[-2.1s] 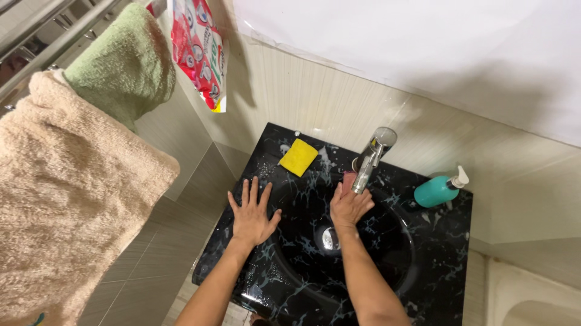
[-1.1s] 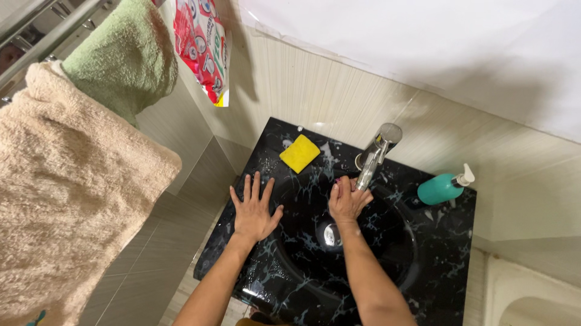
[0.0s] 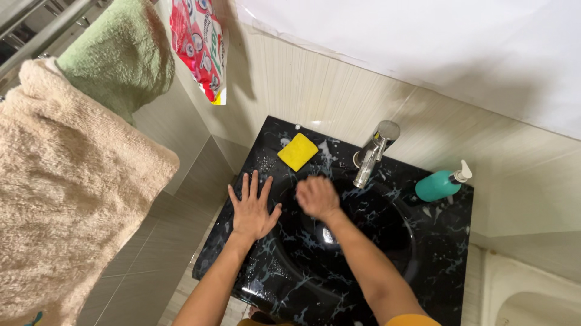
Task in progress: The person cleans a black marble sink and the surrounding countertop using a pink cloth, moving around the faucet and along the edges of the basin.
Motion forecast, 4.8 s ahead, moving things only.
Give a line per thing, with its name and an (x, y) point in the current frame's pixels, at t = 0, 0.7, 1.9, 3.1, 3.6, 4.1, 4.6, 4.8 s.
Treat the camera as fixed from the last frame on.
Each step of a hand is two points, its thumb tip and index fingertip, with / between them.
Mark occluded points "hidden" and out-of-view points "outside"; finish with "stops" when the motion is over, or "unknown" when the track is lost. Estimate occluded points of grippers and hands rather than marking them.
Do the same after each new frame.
pink scrub brush: (310, 187) (318, 202) (290, 180) (282, 190) (317, 244) (359, 220) (351, 221) (356, 218)
left hand: (279, 206)/(268, 177) (276, 203)/(269, 176) (253, 194)/(239, 171) stops
right hand: (299, 192)/(304, 188) (311, 206)/(312, 201) (287, 174)/(293, 171) (281, 183)/(284, 181) (304, 243)/(314, 242) (350, 223)/(362, 211) (350, 236)/(346, 215) (364, 237)/(354, 217)

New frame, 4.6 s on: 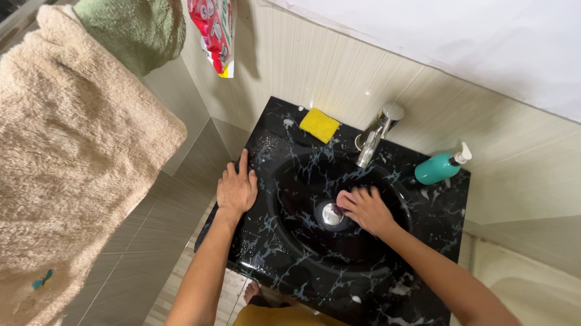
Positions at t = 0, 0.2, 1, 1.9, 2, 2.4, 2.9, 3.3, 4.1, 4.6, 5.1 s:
pink scrub brush: (348, 199) (353, 198) (324, 200) (322, 220) (325, 221) (318, 217) (312, 211) (309, 205) (303, 192) (296, 183) (302, 195)
right hand: (346, 214)/(344, 194) (359, 216)/(351, 196) (327, 215)/(319, 192) (323, 236)/(315, 213) (328, 234)/(323, 209) (320, 228)/(321, 205) (307, 216)/(314, 191) (309, 215)/(317, 190) (298, 200)/(310, 174) (292, 190)/(303, 166) (304, 209)/(310, 180)

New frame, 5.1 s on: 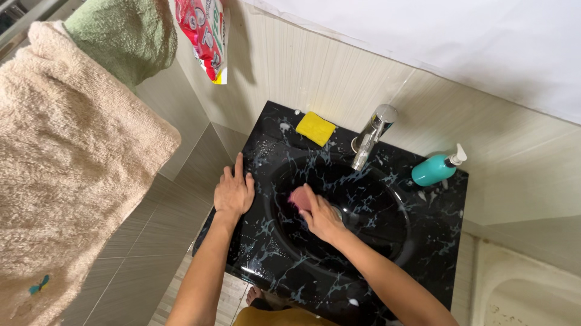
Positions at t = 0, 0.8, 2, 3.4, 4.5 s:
pink scrub brush: (300, 198) (298, 188) (279, 191) (277, 183) (286, 189)
right hand: (302, 212)/(308, 183) (301, 199)/(305, 182) (280, 203)/(290, 182) (278, 200)/(286, 172) (293, 204)/(294, 177)

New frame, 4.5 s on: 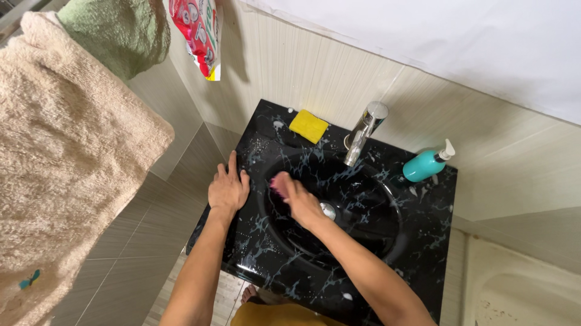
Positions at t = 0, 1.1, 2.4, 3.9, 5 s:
pink scrub brush: (281, 186) (292, 205) (300, 208) (295, 219) (320, 244)
right hand: (289, 200)/(290, 174) (293, 214)/(293, 197) (300, 218)/(304, 200) (298, 225)/(289, 203) (331, 252)/(321, 237)

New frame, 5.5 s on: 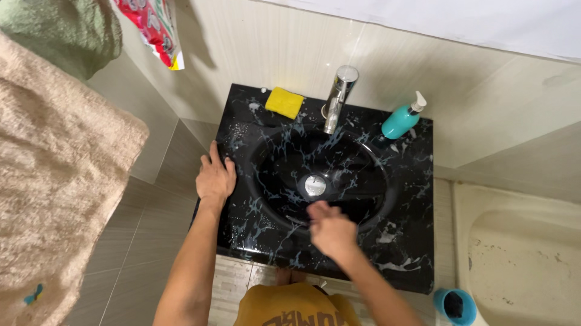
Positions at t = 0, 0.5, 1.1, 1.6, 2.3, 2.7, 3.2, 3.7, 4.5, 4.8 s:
pink scrub brush: (320, 213) (319, 218) (362, 203) (368, 176) (363, 166) (355, 181) (345, 190) (341, 204) (349, 192) (331, 216)
right hand: (319, 225)/(319, 213) (314, 228)/(321, 205) (366, 211)/(360, 200) (370, 183)/(372, 172) (367, 177)/(366, 167) (360, 198)/(363, 185) (348, 201)/(336, 180) (339, 205)/(339, 200) (345, 192)/(351, 185) (329, 211)/(332, 211)

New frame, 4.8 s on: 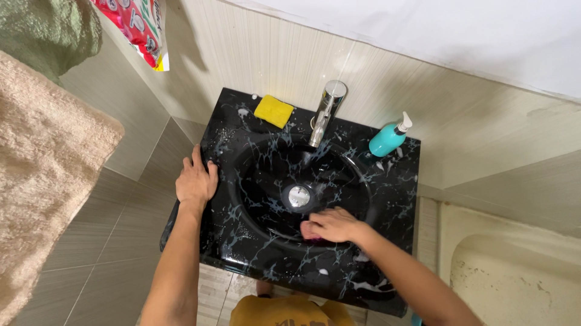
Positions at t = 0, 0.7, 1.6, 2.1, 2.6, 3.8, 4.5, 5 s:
pink scrub brush: (311, 230) (312, 222) (271, 217) (284, 199) (311, 194) (303, 136) (260, 145) (335, 152)
right hand: (309, 224)/(313, 224) (308, 219)/(319, 221) (264, 211)/(268, 213) (280, 205)/(283, 186) (306, 196)/(314, 182) (292, 141)/(294, 126) (253, 150)/(253, 143) (320, 147)/(327, 141)

